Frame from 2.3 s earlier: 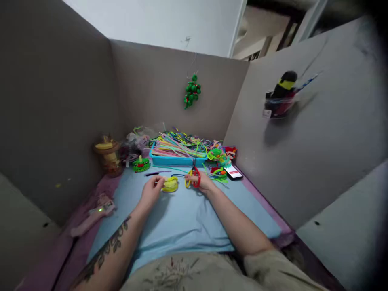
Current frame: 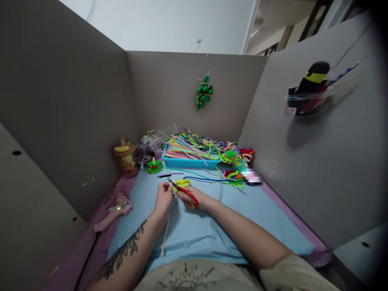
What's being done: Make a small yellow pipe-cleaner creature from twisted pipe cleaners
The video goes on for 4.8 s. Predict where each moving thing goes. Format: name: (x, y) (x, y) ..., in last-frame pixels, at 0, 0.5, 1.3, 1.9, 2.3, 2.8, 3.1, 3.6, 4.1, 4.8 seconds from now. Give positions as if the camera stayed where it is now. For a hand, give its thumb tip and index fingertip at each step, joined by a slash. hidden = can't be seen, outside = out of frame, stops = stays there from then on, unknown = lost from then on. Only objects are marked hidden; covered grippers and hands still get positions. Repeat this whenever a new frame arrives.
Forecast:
red and yellow scissors: (184, 192) (185, 193) (210, 179) stops
long cream pipe cleaner: (167, 221) (169, 222) (170, 220) (169, 211) (171, 208) (190, 186) (184, 179) (160, 188) (161, 189) (163, 202)
small cream pipe-cleaner coil: hidden (145, 180) (145, 180) (160, 181) (168, 181) hidden hidden hidden (164, 185) (164, 185)
left hand: (173, 185)/(169, 185) (171, 186)/(168, 186) (189, 191)/(183, 190) (147, 180)/(146, 180) (166, 182)/(165, 180) (190, 188)/(187, 191) (184, 181)/(184, 183) (185, 186)/(184, 189) (186, 189)/(187, 190) (189, 186)/(191, 188)
right hand: (177, 194)/(185, 202) (180, 193)/(188, 201) (190, 189)/(186, 187) (191, 193)/(189, 194) (192, 192)/(190, 193) (195, 185)/(192, 187) (201, 178)/(199, 171) (192, 186)/(188, 185) (190, 188)/(188, 189) (192, 182)/(194, 184)

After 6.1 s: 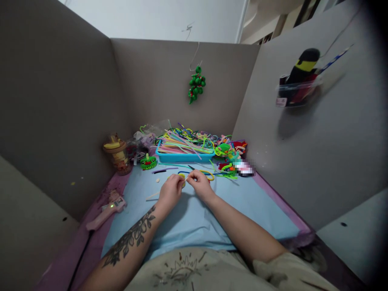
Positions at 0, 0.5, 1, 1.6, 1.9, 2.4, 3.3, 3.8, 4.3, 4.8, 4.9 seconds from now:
long cream pipe cleaner: (157, 195) (157, 191) (157, 190) (185, 180) (185, 179) (186, 180) (184, 175) (184, 181) stops

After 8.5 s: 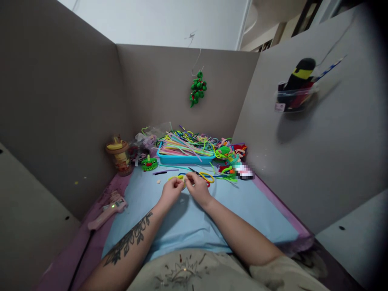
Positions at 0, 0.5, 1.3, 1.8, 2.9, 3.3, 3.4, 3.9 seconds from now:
right hand: (188, 180)/(185, 176) (187, 180)/(184, 176) (188, 178)/(189, 180) (191, 177)/(189, 169) (188, 183)/(186, 183) (188, 183)/(186, 183) (188, 182)/(188, 184) (187, 179)/(189, 180)

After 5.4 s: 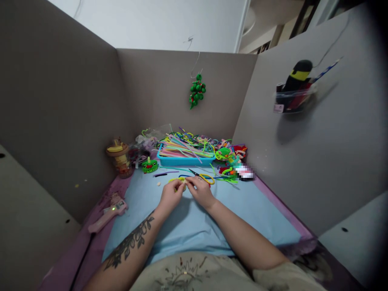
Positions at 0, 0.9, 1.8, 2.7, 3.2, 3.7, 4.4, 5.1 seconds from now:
long cream pipe cleaner: (185, 184) (185, 184) (184, 184) (190, 185) (187, 182) (186, 184) (177, 204) (175, 208)
left hand: (184, 184)/(184, 189) (184, 185)/(184, 190) (182, 186)/(182, 188) (193, 188)/(191, 191) (189, 184)/(189, 187) (186, 185)/(187, 186) (189, 189)/(187, 194) (189, 197)/(188, 200)
right hand: (188, 183)/(183, 180) (188, 183)/(185, 183) (187, 185)/(184, 182) (192, 187)/(192, 188) (191, 183)/(186, 182) (189, 183)/(187, 184) (188, 187)/(185, 184) (188, 193)/(187, 194)

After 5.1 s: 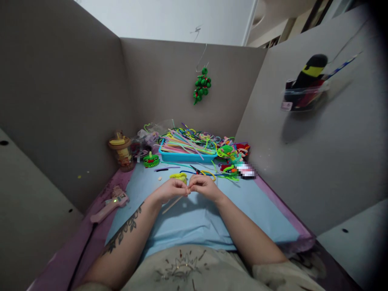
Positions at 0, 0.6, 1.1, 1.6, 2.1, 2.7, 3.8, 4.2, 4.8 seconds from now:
red and yellow scissors: (203, 173) (203, 173) (203, 173) (200, 173) (201, 173) (194, 174) (190, 181) (190, 183) (194, 181)
long cream pipe cleaner: (176, 202) (188, 181) (189, 180) (180, 172) (182, 173) (171, 162) (182, 171) (181, 172) (158, 178)
left hand: (190, 193)/(188, 195) (188, 184)/(188, 187) (187, 182)/(188, 183) (179, 176)/(180, 175) (178, 177)/(179, 177) (170, 167)/(170, 168) (182, 175)/(180, 177) (179, 177)/(178, 179) (156, 178)/(155, 180)
right hand: (189, 188)/(188, 190) (190, 179)/(191, 183) (191, 175)/(191, 179) (200, 172)/(200, 171) (206, 176)/(206, 173) (190, 183)/(192, 177) (184, 185)/(190, 188) (185, 187)/(191, 191) (187, 182)/(193, 189)

